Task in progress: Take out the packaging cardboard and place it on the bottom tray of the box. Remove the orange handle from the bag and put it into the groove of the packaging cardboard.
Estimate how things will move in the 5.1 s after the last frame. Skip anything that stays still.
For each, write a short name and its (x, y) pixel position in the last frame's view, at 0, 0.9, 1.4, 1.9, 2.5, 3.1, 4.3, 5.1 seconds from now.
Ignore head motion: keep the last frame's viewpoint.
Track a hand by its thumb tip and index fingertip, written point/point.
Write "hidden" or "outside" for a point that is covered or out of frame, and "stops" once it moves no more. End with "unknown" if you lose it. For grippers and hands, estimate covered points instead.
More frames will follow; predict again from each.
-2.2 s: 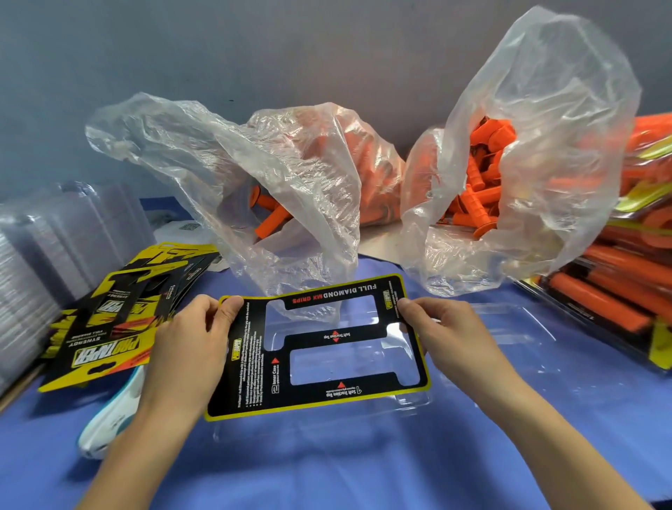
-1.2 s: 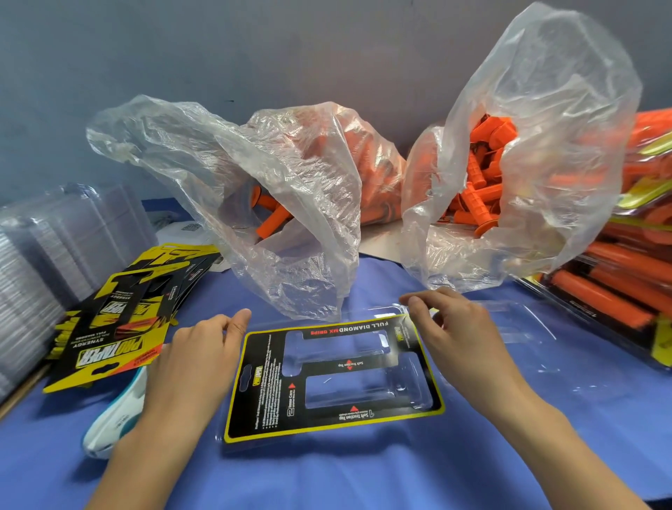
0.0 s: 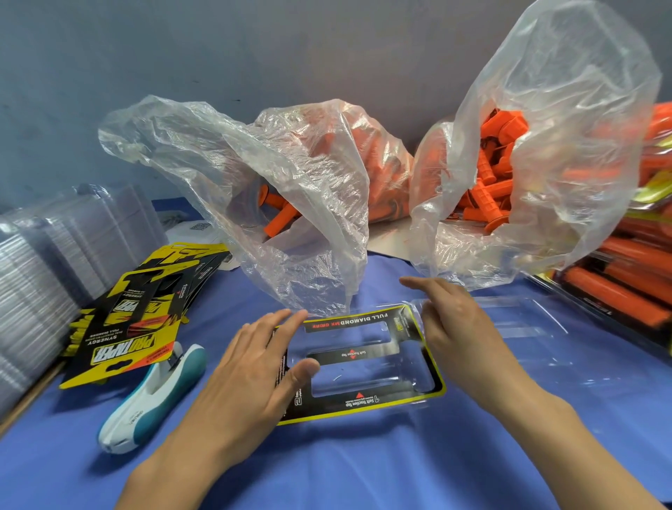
black and yellow packaging card: (338, 363) (329, 366) (329, 365) (332, 364) (324, 365) (322, 363) (339, 363) (339, 363)
orange handle grip: (486, 204) (486, 204) (486, 204) (486, 204) (486, 204) (486, 204) (510, 192) (493, 193)
left hand: (312, 363)/(309, 308) (428, 414)/(433, 383) (423, 408)/(430, 384) (291, 307)/(294, 292) (310, 380)/(303, 318) (276, 364)/(282, 330) (513, 210)/(526, 203) (500, 220)/(495, 222)
right hand: (430, 308)/(402, 281) (436, 325)/(402, 309) (434, 326)/(402, 311) (400, 308)/(375, 291) (327, 353)/(320, 313) (341, 333)/(325, 313) (544, 214)/(538, 207) (545, 239)/(539, 223)

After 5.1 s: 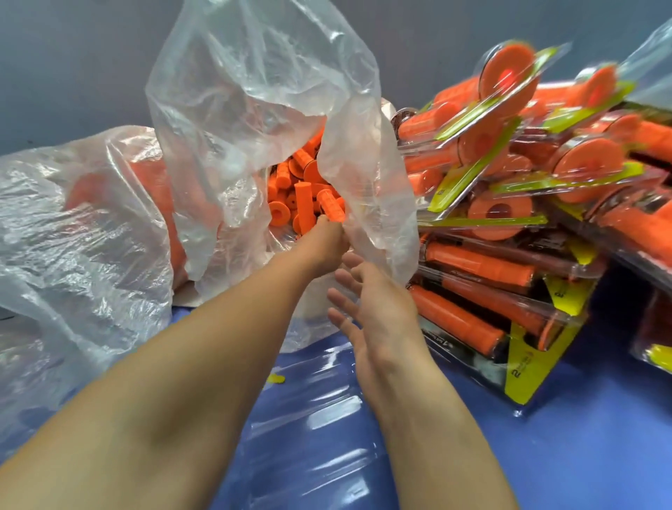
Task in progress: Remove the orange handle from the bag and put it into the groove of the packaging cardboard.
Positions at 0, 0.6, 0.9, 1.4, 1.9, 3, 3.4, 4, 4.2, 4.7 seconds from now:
orange handle grip: (332, 208) (247, 274) (143, 352) (23, 397) outside (36, 397) outside (22, 419) (32, 428) (19, 424)
left hand: (340, 240)/(340, 242) (163, 301)/(186, 269) outside/(53, 364) outside outside outside outside outside outside outside
right hand: (352, 270)/(337, 253) (306, 243)/(274, 254) (149, 312)/(167, 304) (15, 345)/(29, 327) (4, 372)/(36, 354) (78, 407)/(14, 381) (37, 413)/(40, 460) (103, 411)/(26, 393) (121, 416)/(55, 381) (83, 418)/(56, 364)

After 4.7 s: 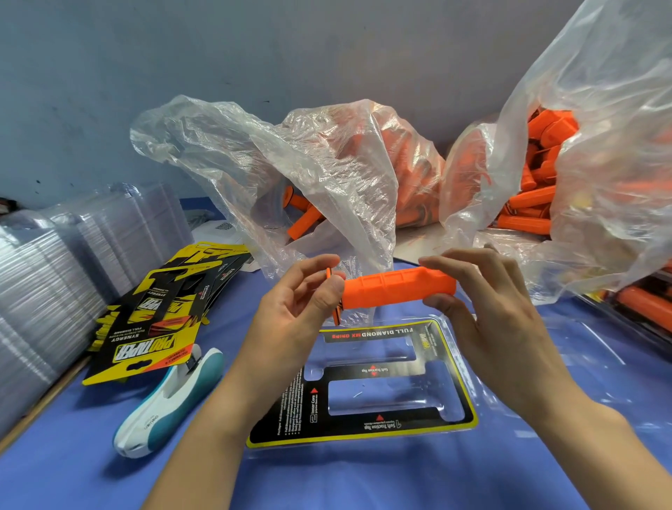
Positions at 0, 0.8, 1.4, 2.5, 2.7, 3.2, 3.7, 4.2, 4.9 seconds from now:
orange handle grip: (391, 288) (382, 290) (363, 250) (386, 316) (375, 310) (374, 344) (387, 366) (389, 363) (393, 386)
left hand: (347, 279)/(344, 263) (329, 284)/(329, 265) (379, 276)/(373, 244) (393, 323)/(397, 316) (381, 329)/(385, 318) (372, 364)/(378, 331) (385, 379)/(388, 349) (389, 377)/(389, 350) (393, 402)/(389, 378)
right hand: (433, 296)/(425, 258) (420, 300)/(420, 252) (383, 302)/(374, 280) (443, 285)/(445, 279) (432, 294)/(432, 285) (431, 358)/(414, 302) (451, 385)/(435, 331) (446, 388)/(424, 335) (444, 410)/(421, 352)

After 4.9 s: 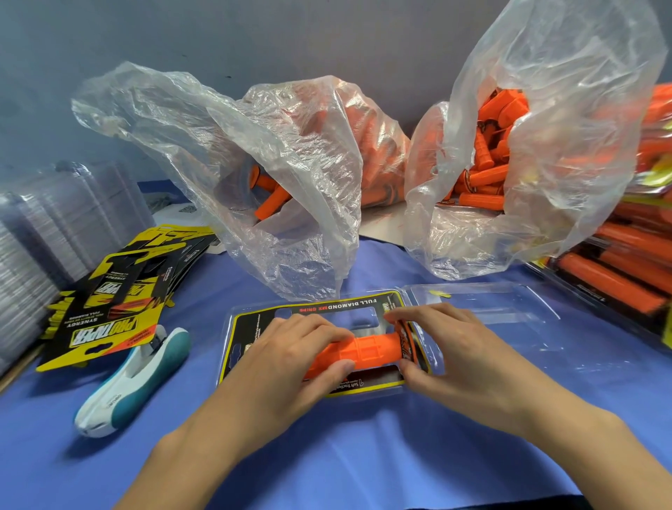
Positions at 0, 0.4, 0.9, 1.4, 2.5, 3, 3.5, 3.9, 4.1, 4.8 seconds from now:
orange handle grip: (359, 354) (358, 355) (355, 353) (342, 353) (355, 365) stops
orange handle grip: (273, 203) (273, 203) (273, 203) (273, 203) (273, 203) (267, 206) (261, 209) (260, 232) (307, 245) (355, 250)
left hand: (354, 363)/(351, 343) (356, 366)/(353, 346) (350, 363)/(351, 348) (343, 366)/(348, 346) (297, 240)/(309, 232) unknown
right hand: (400, 367)/(380, 317) (399, 369)/(384, 314) (400, 369)/(395, 352) (390, 374)/(398, 358) (375, 244)/(367, 235) (372, 216)/(363, 207) (373, 220)/(361, 207) (288, 254)/(296, 196) (296, 273)/(285, 240) (333, 266)/(329, 255)

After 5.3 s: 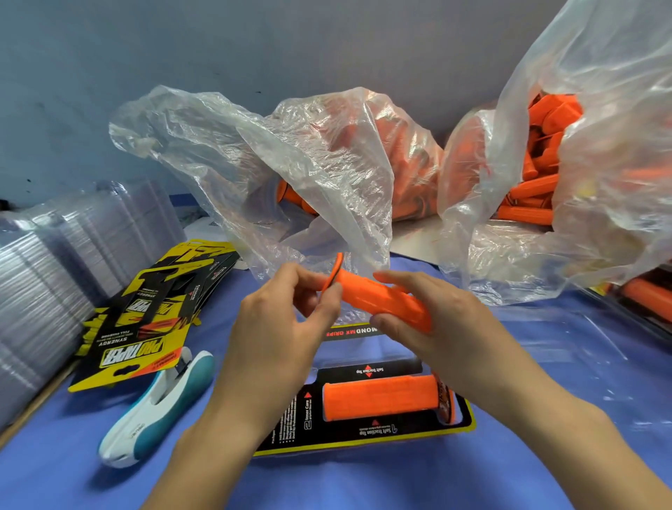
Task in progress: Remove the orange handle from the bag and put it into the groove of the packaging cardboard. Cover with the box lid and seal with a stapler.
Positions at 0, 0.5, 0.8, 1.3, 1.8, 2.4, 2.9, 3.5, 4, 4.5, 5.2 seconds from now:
clear plastic clamshell box: (460, 370) (460, 370) (460, 370) (460, 370) (461, 374) (460, 374) (462, 378) (458, 370) (444, 374) (364, 377) (366, 384)
orange handle grip: (378, 298) (356, 333) (352, 350) (352, 354) (356, 372) stops
left hand: (342, 285)/(332, 294) (309, 319)/(301, 351) (306, 331)/(295, 358) (304, 335)/(292, 357) (285, 317)/(276, 354) (286, 317)/(273, 354) (275, 312)/(266, 350) (244, 356)/(248, 382) (242, 358)/(256, 379) (271, 371)/(281, 392) (282, 362)/(285, 384)
right hand: (372, 320)/(367, 273) (384, 331)/(374, 307) (391, 331)/(377, 320) (402, 322)/(385, 316) (436, 329)/(424, 323) (451, 331)/(434, 342) (516, 326)/(491, 324) (565, 411)/(574, 403) (509, 396)/(529, 362) (443, 444)/(411, 411) (411, 448)/(413, 428)

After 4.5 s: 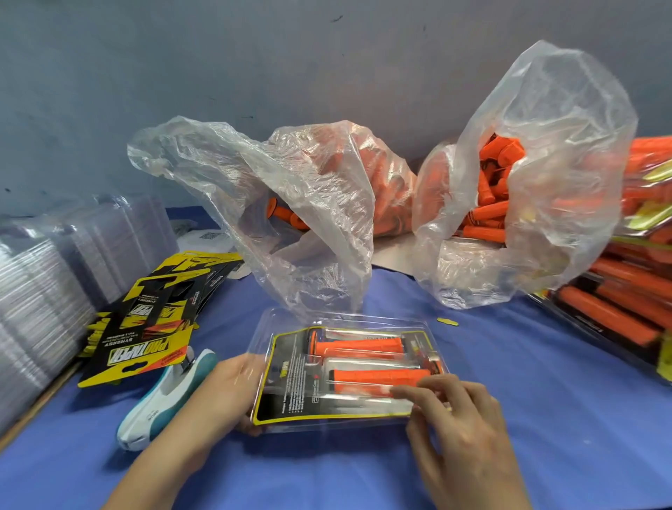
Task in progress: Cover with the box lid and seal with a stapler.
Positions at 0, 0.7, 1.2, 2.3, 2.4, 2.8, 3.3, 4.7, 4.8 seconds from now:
black and yellow packaging card: (346, 370) (351, 371) (351, 375) (366, 362) (374, 360) (392, 355) (390, 351) (393, 374) (395, 374)
clear plastic clamshell box: (352, 366) (354, 373) (353, 376) (369, 362) (378, 360) (395, 357) (392, 351) (397, 374) (398, 374)
left hand: (271, 364)/(279, 383) (279, 357)/(282, 376) (284, 369)/(279, 370) (350, 403)/(337, 414) (335, 402)/(325, 410) (306, 401)/(301, 400) (352, 391)/(352, 397) (361, 415)/(346, 426) (340, 407)/(327, 412)
right hand: (417, 411)/(392, 388) (392, 418)/(393, 404) (390, 408)/(371, 407) (398, 417)/(399, 416) (407, 411)/(408, 413) (421, 408)/(422, 409) (430, 407)/(415, 395) (395, 413)/(386, 421) (400, 411)/(394, 420)

